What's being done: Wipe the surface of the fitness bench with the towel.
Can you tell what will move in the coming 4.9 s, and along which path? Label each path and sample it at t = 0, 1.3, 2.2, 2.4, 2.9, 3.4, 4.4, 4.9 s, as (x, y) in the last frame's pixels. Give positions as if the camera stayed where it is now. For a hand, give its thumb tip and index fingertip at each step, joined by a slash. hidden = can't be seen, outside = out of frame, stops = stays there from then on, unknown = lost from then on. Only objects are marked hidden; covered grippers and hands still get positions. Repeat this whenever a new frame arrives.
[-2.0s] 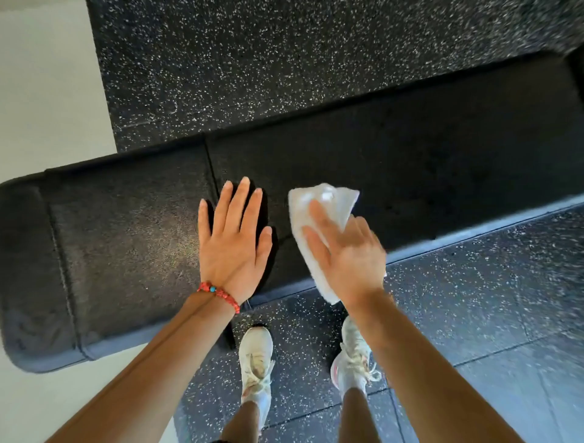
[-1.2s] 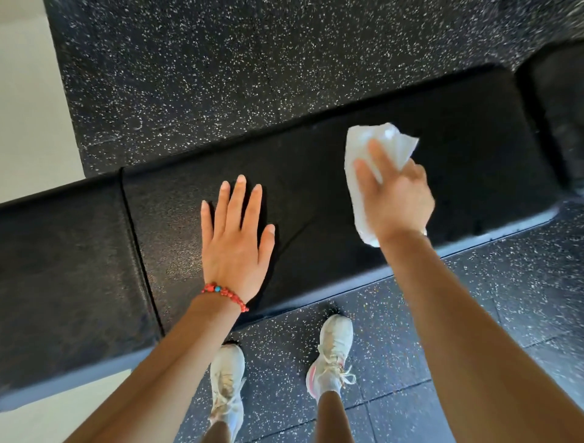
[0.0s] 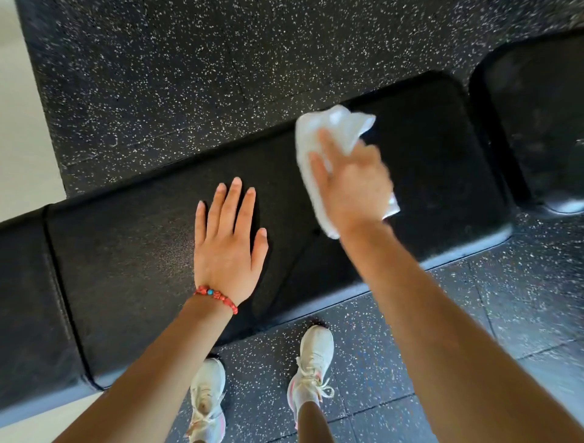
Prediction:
white towel: (336, 166) (385, 251) (460, 202) (462, 197) (415, 167) (407, 105) (561, 123) (536, 95)
left hand: (259, 225)/(246, 192) (299, 245)/(292, 209) (355, 223)/(347, 189) (355, 196)/(345, 162) (355, 171)/(347, 136) (354, 172)/(346, 137) (463, 124)/(454, 92) (459, 126)/(447, 97)
right hand: (318, 153)/(329, 133) (384, 239)/(387, 224) (437, 185)/(466, 165) (436, 176)/(465, 155) (387, 150)/(407, 133) (389, 85)/(399, 80) (523, 116)/(560, 90) (502, 93)/(529, 64)

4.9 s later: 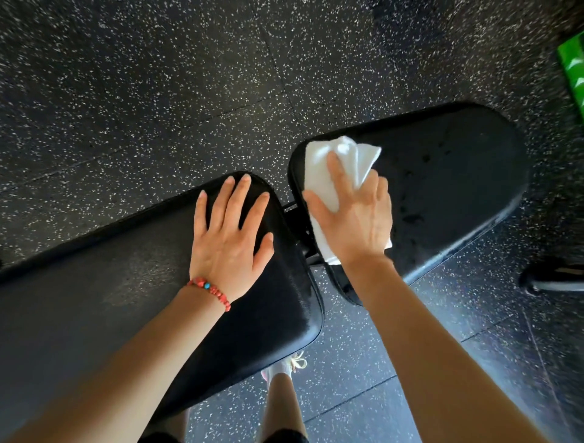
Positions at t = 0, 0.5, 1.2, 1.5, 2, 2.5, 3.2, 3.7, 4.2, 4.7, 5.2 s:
white towel: (339, 192) (414, 157) (429, 189) (493, 181) (386, 260) (381, 249) (462, 244) (503, 198) (450, 141) (347, 200) (372, 326)
left hand: (266, 229)/(259, 194) (324, 206)/(318, 171) (334, 200)/(328, 166) (336, 201)/(328, 165) (292, 243)/(287, 211) (289, 248)/(287, 214) (288, 247)/(282, 214) (288, 247)/(280, 214) (290, 245)/(278, 211) (291, 247)/(278, 215) (266, 309)/(267, 261)
right hand: (309, 191)/(334, 159) (384, 146)/(408, 117) (406, 185)/(421, 157) (470, 163)/(495, 145) (368, 246)/(385, 227) (361, 235)/(390, 220) (461, 223)/(494, 226) (505, 169)/(531, 172) (421, 126)/(449, 103) (321, 194)/(337, 161) (357, 303)/(379, 277)

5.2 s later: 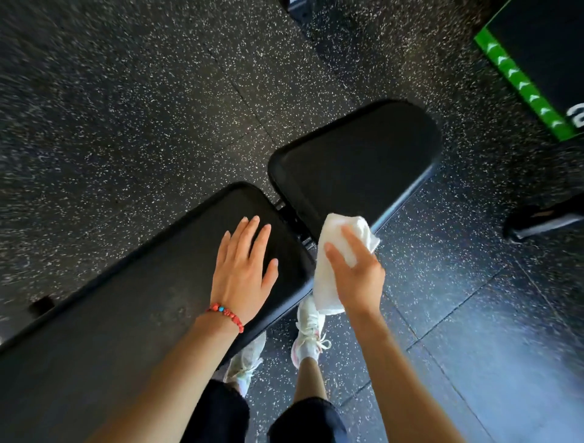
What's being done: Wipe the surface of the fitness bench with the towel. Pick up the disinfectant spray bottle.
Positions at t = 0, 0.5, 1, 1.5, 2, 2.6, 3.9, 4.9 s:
white towel: (342, 258) (418, 377) outside outside outside outside outside outside
left hand: (269, 263)/(262, 230) (297, 349)/(288, 295) outside/(579, 356) outside outside outside outside outside
right hand: (328, 245)/(340, 226) (416, 348)/(445, 322) outside outside outside outside outside outside

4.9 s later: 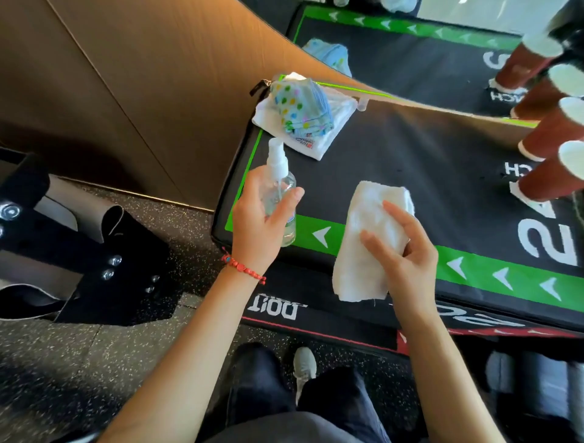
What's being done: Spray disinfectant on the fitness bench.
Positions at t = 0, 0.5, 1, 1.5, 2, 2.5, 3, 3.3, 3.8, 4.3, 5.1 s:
white towel: (372, 239) (399, 381) outside hidden hidden hidden hidden hidden hidden hidden hidden
clear spray bottle: (280, 196) (329, 288) outside outside hidden hidden outside outside outside hidden hidden
left hand: (299, 185)/(282, 172) (362, 293)/(341, 285) outside unknown
right hand: (363, 233)/(379, 204) (391, 363)/(432, 353) outside unknown

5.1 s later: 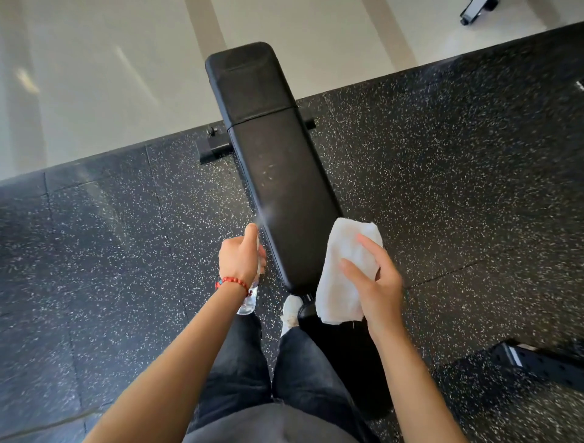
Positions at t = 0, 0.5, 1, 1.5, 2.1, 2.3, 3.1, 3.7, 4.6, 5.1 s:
white towel: (348, 270) (275, 160) (236, 81) (222, 9) outside outside outside outside outside outside
clear spray bottle: (252, 274) (196, 166) (171, 95) (158, 37) (39, 1) outside outside outside outside outside
left hand: (253, 226)/(266, 255) (198, 122)/(213, 155) (174, 54)/(188, 85) outside/(173, 29) outside outside outside outside outside outside
right hand: (336, 261)/(354, 237) (269, 157)/(282, 134) (232, 78)/(246, 58) (217, 12)/outside outside outside outside outside outside outside

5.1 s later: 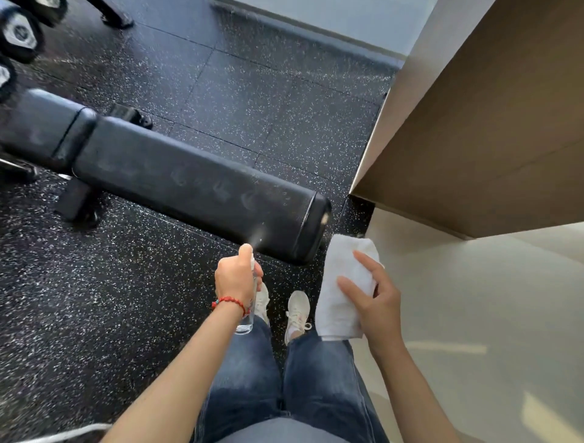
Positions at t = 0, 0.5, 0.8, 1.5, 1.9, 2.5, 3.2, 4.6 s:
white towel: (347, 286) (333, 242) (283, 216) (97, 154) (38, 108) outside outside outside
clear spray bottle: (246, 294) (228, 272) (183, 256) (13, 202) outside outside outside outside
left hand: (249, 247)/(265, 274) (226, 225)/(244, 252) (177, 209)/(199, 237) (4, 163)/(32, 182) outside outside outside outside
right hand: (336, 280)/(351, 253) (325, 236)/(337, 211) (274, 211)/(284, 185) (97, 156)/(89, 126) (39, 113)/(24, 84) outside outside outside

